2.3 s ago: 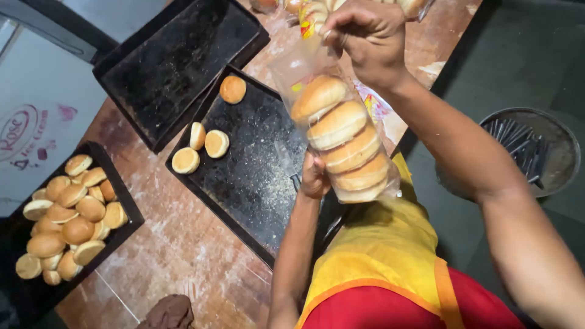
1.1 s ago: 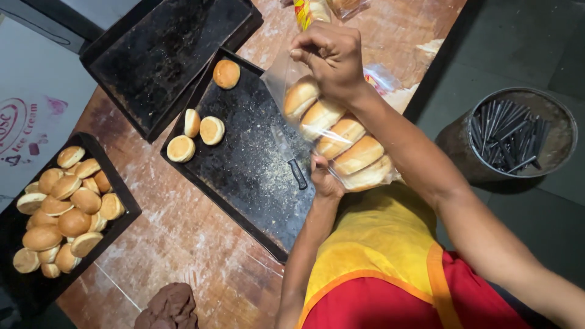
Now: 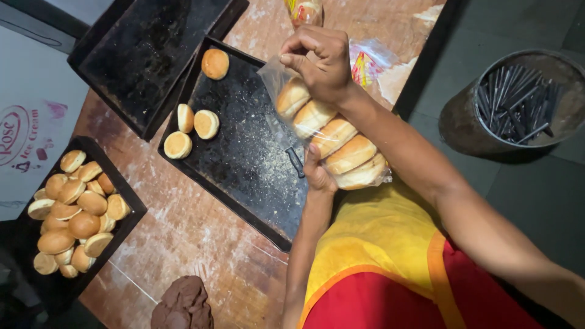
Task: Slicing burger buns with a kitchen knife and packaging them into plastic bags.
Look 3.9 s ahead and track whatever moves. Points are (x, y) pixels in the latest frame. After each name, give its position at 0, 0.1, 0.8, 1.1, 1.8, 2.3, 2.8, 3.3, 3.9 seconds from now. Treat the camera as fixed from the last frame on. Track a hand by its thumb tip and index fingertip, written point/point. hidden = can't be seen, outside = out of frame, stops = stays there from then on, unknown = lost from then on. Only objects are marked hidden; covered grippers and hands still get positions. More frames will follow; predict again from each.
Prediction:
clear plastic bag of buns: (327, 131) (326, 133) (332, 141) (344, 125) (377, 50) (380, 1) outside outside outside
left hand: (311, 148)/(322, 120) (309, 149)/(321, 124) (301, 166)/(331, 143) (341, 144)/(336, 128) (395, 40)/(368, 36) outside outside (386, 6)/outside (327, 152)/(313, 156)
right hand: (283, 55)/(288, 56) (281, 58)/(288, 58) (304, 64)/(307, 68) (342, 88)/(342, 93) outside outside outside outside (365, 95)/(352, 88)

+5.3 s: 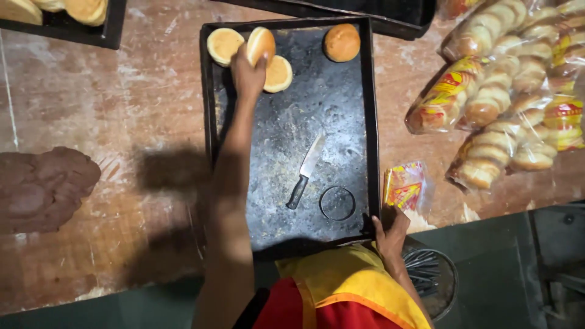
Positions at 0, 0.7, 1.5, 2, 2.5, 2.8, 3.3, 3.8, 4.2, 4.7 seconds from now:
black-handled kitchen knife: (306, 172) (311, 178) (318, 188) (349, 181) (350, 189) (351, 181) (351, 195) (340, 216) (330, 211) (357, 218)
burger bun: (261, 46) (262, 165) (297, 181) (306, 198) (308, 200) (305, 200) (306, 196) (297, 197) (308, 200) (308, 218)
left hand: (267, 56)/(252, 42) (235, 183)/(247, 133) (278, 204)/(288, 155) (308, 228)/(305, 169) (306, 225)/(312, 173) (300, 223)/(308, 174) (301, 217)/(308, 171) (318, 214)/(293, 174) (314, 220)/(306, 184) (312, 232)/(316, 205)
right hand: (375, 217)/(394, 205) (302, 185)/(321, 162) (327, 218)/(337, 212) (355, 206)/(368, 209) (352, 219)/(365, 219) (357, 219)/(370, 221) (353, 223)/(364, 221) (351, 233)/(366, 234) (350, 235)/(364, 236) (372, 230)/(373, 219)

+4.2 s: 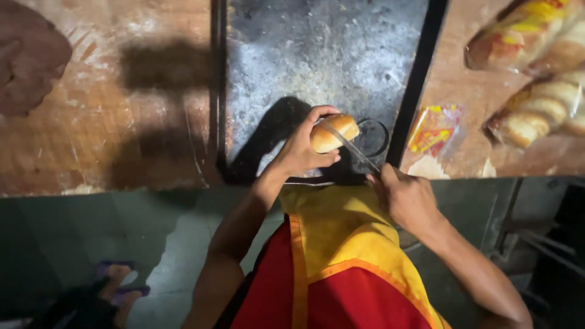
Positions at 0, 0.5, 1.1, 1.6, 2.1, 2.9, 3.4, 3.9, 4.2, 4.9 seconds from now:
black-handled kitchen knife: (355, 150) (385, 163) (389, 164) (381, 148) (379, 165) (395, 171) (424, 162) (395, 182) (417, 168) (368, 169)
burger bun: (334, 133) (332, 153) (326, 157) (320, 171) (357, 193) (384, 222) (403, 214) (378, 172) (370, 170) (342, 172)
left hand: (338, 156)/(337, 113) (333, 170)/(347, 141) (330, 168)/(335, 139) (328, 179)/(320, 156) (327, 208)/(344, 167) (406, 232)/(384, 209) (414, 220)/(408, 197) (338, 183)/(363, 145) (336, 185)/(354, 141) (314, 179)/(325, 151)
right hand: (374, 181)/(390, 185) (403, 180)/(406, 168) (414, 201)/(421, 197) (392, 191)/(402, 186) (396, 194)/(402, 185) (429, 184)/(439, 172) (450, 182)/(462, 172) (429, 199)/(432, 187) (438, 176)/(437, 164) (398, 179)/(395, 165)

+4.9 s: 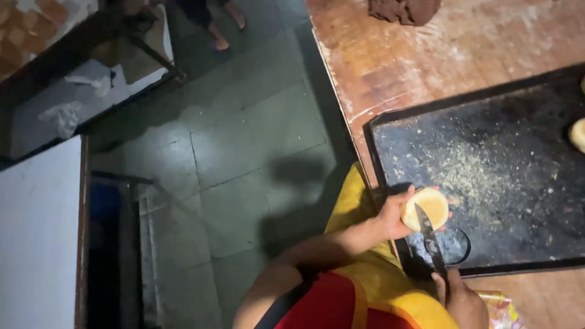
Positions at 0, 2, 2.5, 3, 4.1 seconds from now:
black-handled kitchen knife: (431, 242) hidden hidden (420, 204) (428, 202)
burger bun: (425, 209) (389, 198) (387, 199) (403, 212) (410, 216)
left hand: (411, 183)/(438, 187) (372, 179)/(393, 181) (371, 180)/(392, 181) (388, 188)/(413, 192) (404, 194)/(423, 214)

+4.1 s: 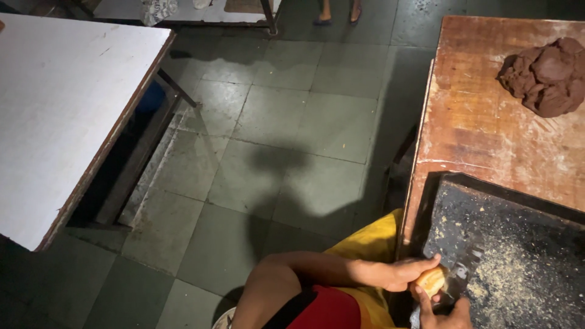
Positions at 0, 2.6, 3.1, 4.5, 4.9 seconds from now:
black-handled kitchen knife: (462, 279) hidden hidden outside outside
burger bun: (431, 280) hidden outside stops
left hand: (437, 257)/(443, 285) (438, 291)/(438, 287) (439, 292)/(440, 288) (437, 291)/(439, 287) (478, 283)/(477, 285)

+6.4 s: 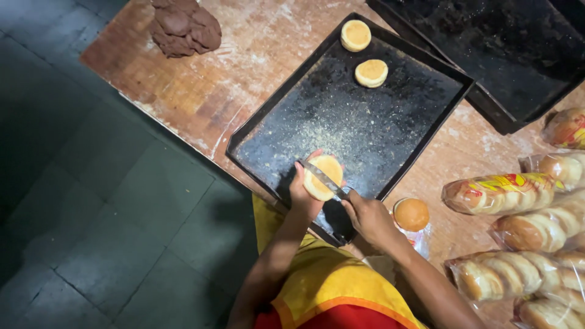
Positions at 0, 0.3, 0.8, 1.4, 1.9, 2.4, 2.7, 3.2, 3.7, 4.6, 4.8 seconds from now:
black-handled kitchen knife: (327, 182) (344, 173) (331, 182) (344, 180) (322, 188) (327, 187) (330, 179) (324, 190) (326, 186) (336, 183) (320, 192)
burger bun: (323, 177) (323, 181) (320, 181) (319, 181) (318, 182) (321, 180) (317, 177) (317, 179) (307, 172) (309, 185) (315, 179)
left hand: (293, 163)/(320, 150) (295, 165)/(320, 155) (292, 165)/(318, 154) (293, 166)/(317, 156) (291, 168)/(315, 156) (294, 169)/(318, 157) (291, 165)/(315, 154) (289, 166)/(314, 152) (283, 169)/(311, 158) (305, 194)/(307, 157) (310, 191)/(311, 155)
right hand: (343, 203)/(352, 202) (355, 194)/(363, 194) (345, 204)/(353, 202) (353, 199)/(360, 196) (338, 211)/(347, 210) (345, 206)/(353, 206) (349, 202)/(355, 199) (345, 205)/(354, 204) (342, 206)/(350, 203) (346, 199)/(352, 197) (336, 208)/(344, 207)

